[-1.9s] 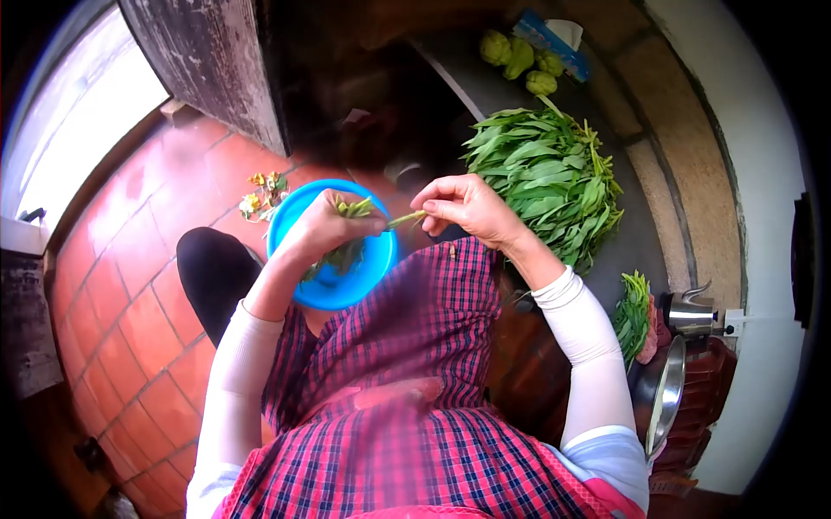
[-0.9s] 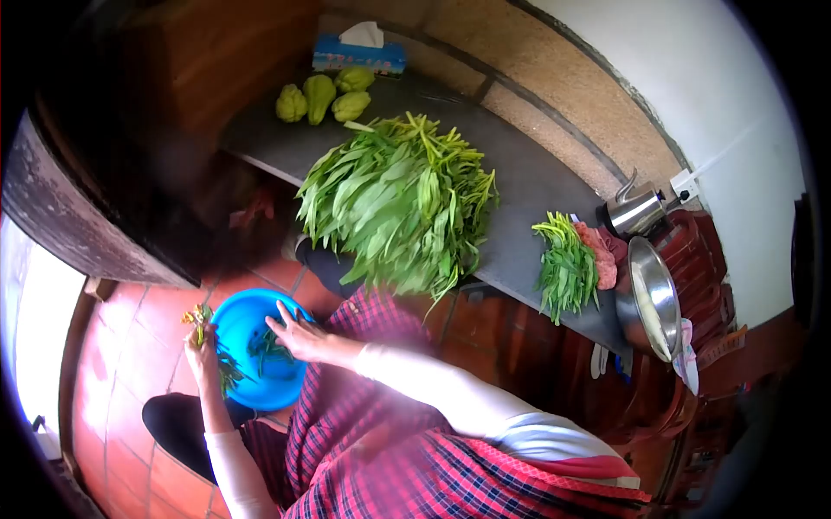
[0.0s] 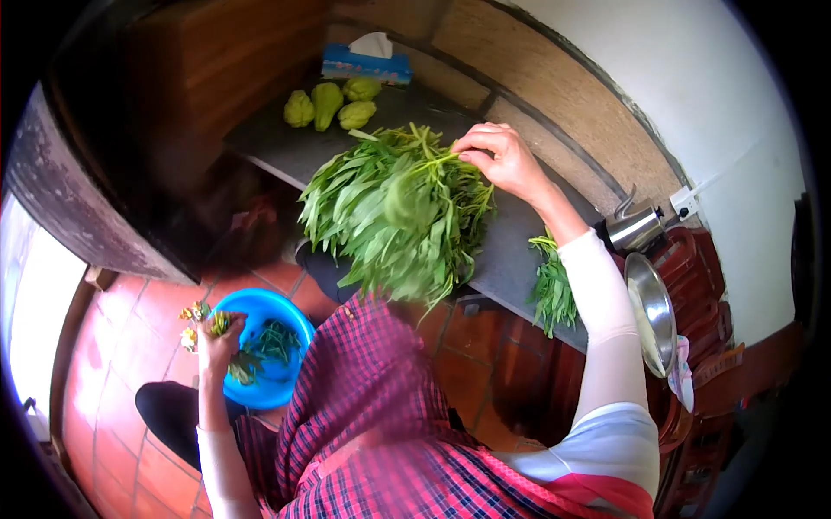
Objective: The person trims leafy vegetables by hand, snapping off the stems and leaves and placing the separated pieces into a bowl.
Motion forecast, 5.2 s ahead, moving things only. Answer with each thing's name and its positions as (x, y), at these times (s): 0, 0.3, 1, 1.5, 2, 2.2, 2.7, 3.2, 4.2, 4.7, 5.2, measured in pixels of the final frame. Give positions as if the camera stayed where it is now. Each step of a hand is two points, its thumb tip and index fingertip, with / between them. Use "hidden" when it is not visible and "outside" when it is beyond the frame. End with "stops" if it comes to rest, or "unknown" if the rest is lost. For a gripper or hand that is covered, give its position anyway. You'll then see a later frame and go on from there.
bunch of trimmed leafy greens: (234, 353) (229, 307) (241, 346) (205, 356) (220, 345) (222, 348) (231, 356) (223, 304) (203, 303) (206, 359) (221, 359)
leafy green stalk: (415, 175) (295, 278) (253, 328) hidden hidden hidden hidden hidden hidden hidden hidden
leafy green stalk: hidden hidden hidden hidden (435, 177) (440, 175) (455, 145) (384, 151) (203, 252) (214, 338) (230, 342)
left hand: (241, 320)/(243, 319) (262, 293)/(265, 281) (248, 322)/(248, 323) (199, 318)/(204, 319) (224, 316)/(226, 320) (227, 320)/(229, 323) (229, 321)/(233, 326) (245, 273)/(243, 271) (197, 245)/(208, 245) (209, 323)/(217, 321) (230, 324)/(235, 321)
right hand: (462, 156)/(460, 151) (338, 245)/(339, 244) (266, 318)/(272, 319) (275, 344)/(253, 322) (440, 146)/(421, 142) (443, 139)/(426, 137) (489, 87)/(485, 83) (456, 112)/(456, 113) (355, 164)/(349, 152) (217, 295)/(213, 299) (233, 312)/(228, 308)

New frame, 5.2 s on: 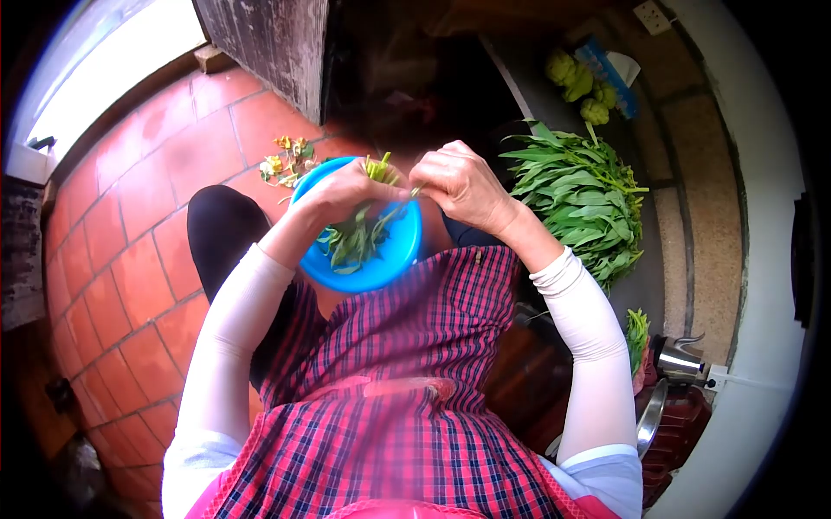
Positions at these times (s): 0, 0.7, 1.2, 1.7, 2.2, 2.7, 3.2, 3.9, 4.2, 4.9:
bunch of trimmed leafy greens: (358, 221) (357, 222) (340, 196) (421, 228) (613, 371) (629, 348) hidden hidden hidden hidden
bunch of trimmed leafy greens: hidden hidden hidden hidden hidden hidden hidden (576, 310) (465, 295) (397, 254)
leafy green stalk: (390, 213) (403, 198) hidden hidden hidden hidden hidden hidden hidden hidden
left hand: (406, 196)/(405, 196) (399, 200)/(395, 198) (344, 142)/(353, 147) (440, 218)/(450, 206) (551, 334)/(547, 287) (479, 297)/(477, 289) (487, 305)/(483, 298) (551, 308)/(562, 297) (468, 289)/(465, 280) (398, 263)/(402, 258)
right hand: (422, 188)/(423, 181) (430, 198)/(429, 197) (406, 216)/(400, 202) (419, 246)/(435, 215) (615, 364)/(616, 359) (624, 315)/(641, 313) (647, 265)/(645, 254) (608, 323)/(620, 316) (503, 295)/(506, 291) (428, 258)/(427, 260)

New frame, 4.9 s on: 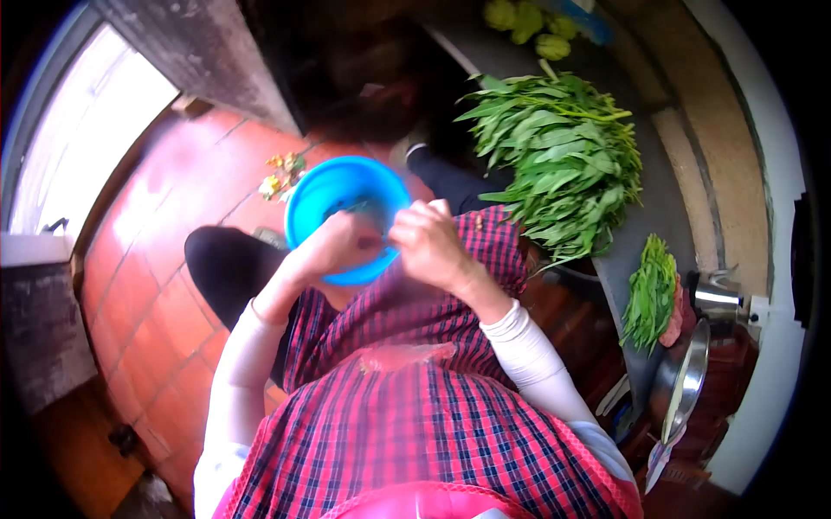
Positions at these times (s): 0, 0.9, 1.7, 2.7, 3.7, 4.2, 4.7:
bunch of trimmed leafy greens: (369, 243) (319, 241) (352, 209) (367, 212) (340, 246) (332, 257) (347, 257)
leafy green stalk: hidden hidden (528, 71) (395, 195) hidden hidden hidden
left hand: (373, 250)/(376, 244) (325, 202)/(331, 202) (379, 203)/(381, 194) (385, 206)/(387, 196) (321, 202)/(327, 213) (336, 220)/(341, 228) (362, 212)/(366, 219)
right hand: (398, 239)/(397, 241) (509, 183)/(514, 181) (632, 116)/(631, 109) (415, 197)/(421, 199) (599, 200)/(604, 191) (630, 147)/(631, 141) (674, 126)/(675, 123)

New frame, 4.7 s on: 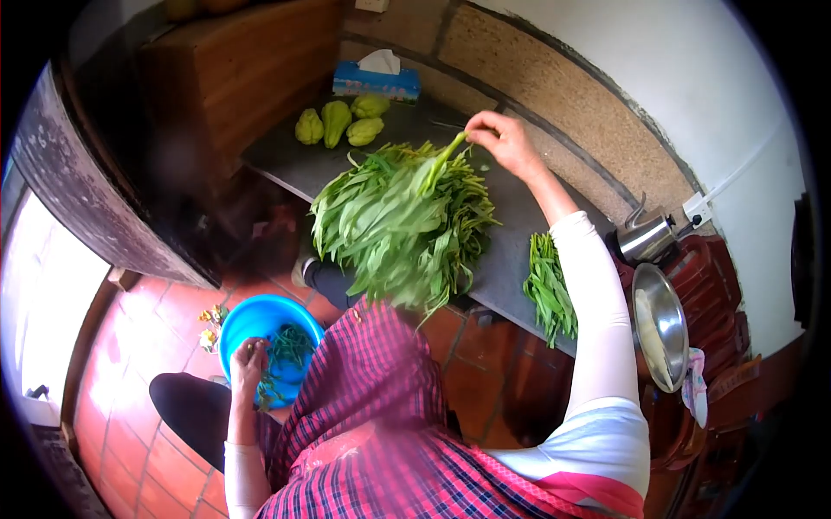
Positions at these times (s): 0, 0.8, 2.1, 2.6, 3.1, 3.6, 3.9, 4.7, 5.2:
bunch of trimmed leafy greens: (264, 379) (222, 296) (222, 366) (245, 374) (253, 373) (190, 321) (221, 308) (234, 363) (238, 369)
leafy green stalk: (426, 184) (239, 314) hidden hidden hidden hidden hidden hidden hidden
leafy green stalk: hidden hidden hidden (443, 183) (440, 164) (300, 227) (247, 297) (242, 325) (252, 344)
left hand: (260, 341)/(268, 344) (245, 287)/(240, 269) (207, 325)/(216, 328) (252, 345)/(247, 332) (267, 348)/(265, 339) (211, 309)/(214, 300) (234, 286)/(235, 281) (258, 320)/(262, 317) (271, 329)/(269, 340)
right hand: (469, 136)/(470, 133) (280, 275)/(266, 272) (284, 356)/(278, 330) (467, 166)/(464, 162) (502, 115)/(503, 111) (362, 162)/(355, 156) (278, 247)/(271, 245) (267, 291)/(260, 291) (284, 323)/(287, 318)

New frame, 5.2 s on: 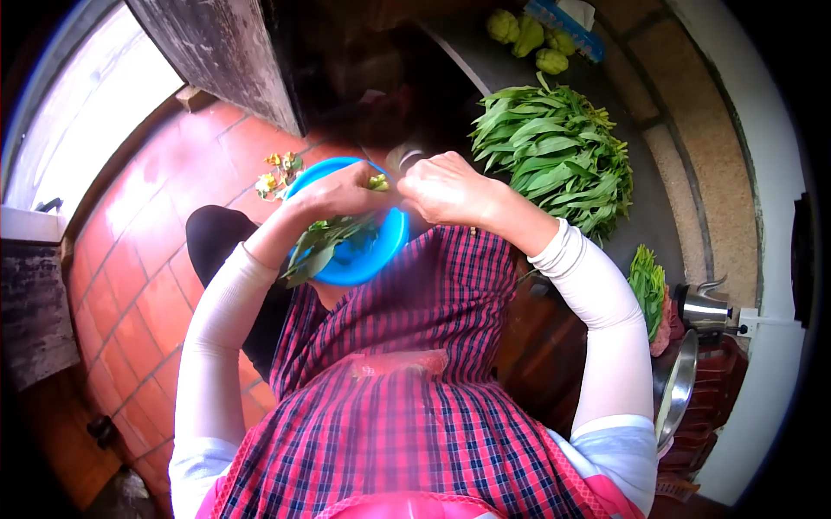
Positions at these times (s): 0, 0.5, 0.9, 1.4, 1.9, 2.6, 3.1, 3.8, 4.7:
bunch of trimmed leafy greens: (331, 231) (341, 255) (319, 247) (321, 228) (342, 224) (389, 149) (372, 176) (328, 219) (303, 218)
leafy green stalk: hidden hidden hidden hidden (619, 178) (592, 108) (416, 145) (369, 181) hidden
left hand: (399, 201)/(386, 212) (381, 188)/(379, 205) (309, 175)/(312, 183) (341, 175)/(343, 177) (377, 199)/(381, 187) (442, 130)/(444, 127) (438, 128)/(437, 127) (376, 176)/(376, 188) (295, 173)/(306, 166)
right hand: (415, 201)/(421, 198) (392, 190)/(394, 188) (407, 193)/(403, 199) (616, 191)/(620, 189) (672, 167)/(672, 166) (687, 94)/(682, 93) (487, 98)/(482, 100) (412, 154)/(414, 155) (333, 199)/(332, 177)

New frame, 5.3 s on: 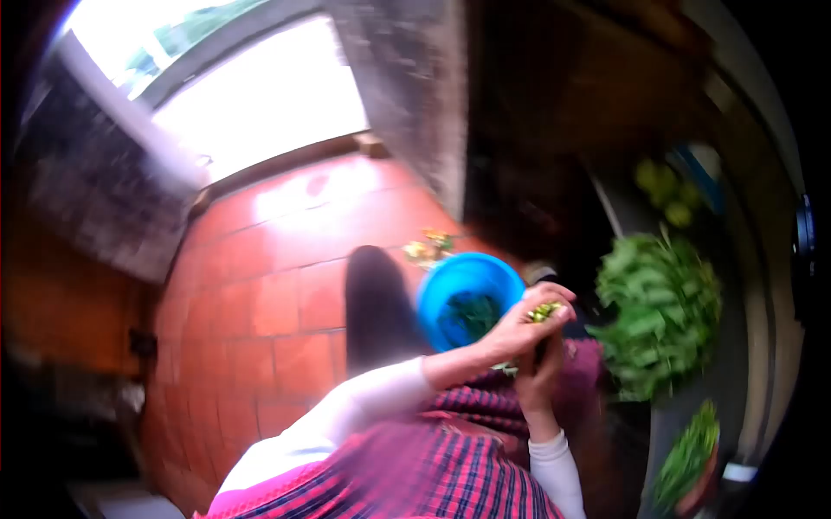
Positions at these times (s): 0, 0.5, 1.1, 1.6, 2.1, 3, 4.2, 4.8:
bunch of trimmed leafy greens: (532, 331) (669, 499) (692, 460) hidden hidden hidden hidden hidden
leafy green stalk: hidden hidden hidden (707, 325) (705, 282) (693, 308) (487, 301) (462, 322)
left hand: (564, 316)/(566, 316) (565, 378)/(567, 364) (546, 363)/(544, 360) (544, 367)/(544, 363) (570, 367)/(571, 361) (681, 293)/(695, 288) (491, 299)/(494, 305) (484, 316)/(485, 317)
right hand: (527, 337)/(542, 310) (698, 483)/(700, 472) (717, 419)/(718, 427) (735, 342)/(738, 337) (736, 319)/(739, 319) (697, 275)/(694, 269) (536, 283)/(531, 282) (501, 290)/(497, 297)

